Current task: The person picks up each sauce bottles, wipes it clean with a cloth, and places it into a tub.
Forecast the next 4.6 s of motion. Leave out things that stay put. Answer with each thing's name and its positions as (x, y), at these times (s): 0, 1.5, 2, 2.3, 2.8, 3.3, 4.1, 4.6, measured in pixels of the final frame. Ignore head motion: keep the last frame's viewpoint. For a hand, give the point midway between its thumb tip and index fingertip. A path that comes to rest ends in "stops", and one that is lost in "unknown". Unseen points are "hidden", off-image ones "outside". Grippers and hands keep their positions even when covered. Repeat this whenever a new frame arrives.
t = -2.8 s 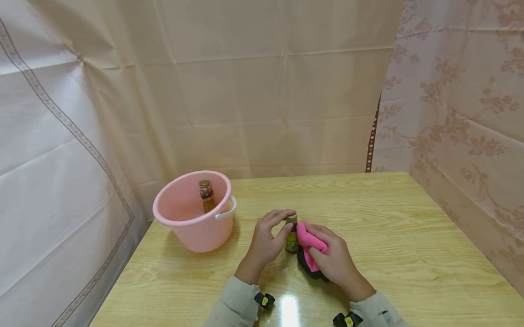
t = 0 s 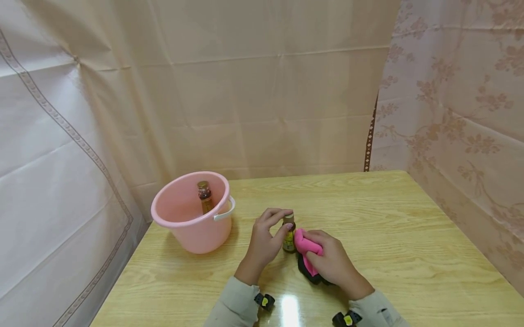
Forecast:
small sauce bottle with yellow label: (289, 235) (289, 235) (289, 235) (289, 235) (290, 234) (289, 234) (286, 231) (278, 205)
left hand: (293, 218) (294, 218) (293, 217) (292, 218) (293, 217) (294, 218) (294, 214) (283, 185)

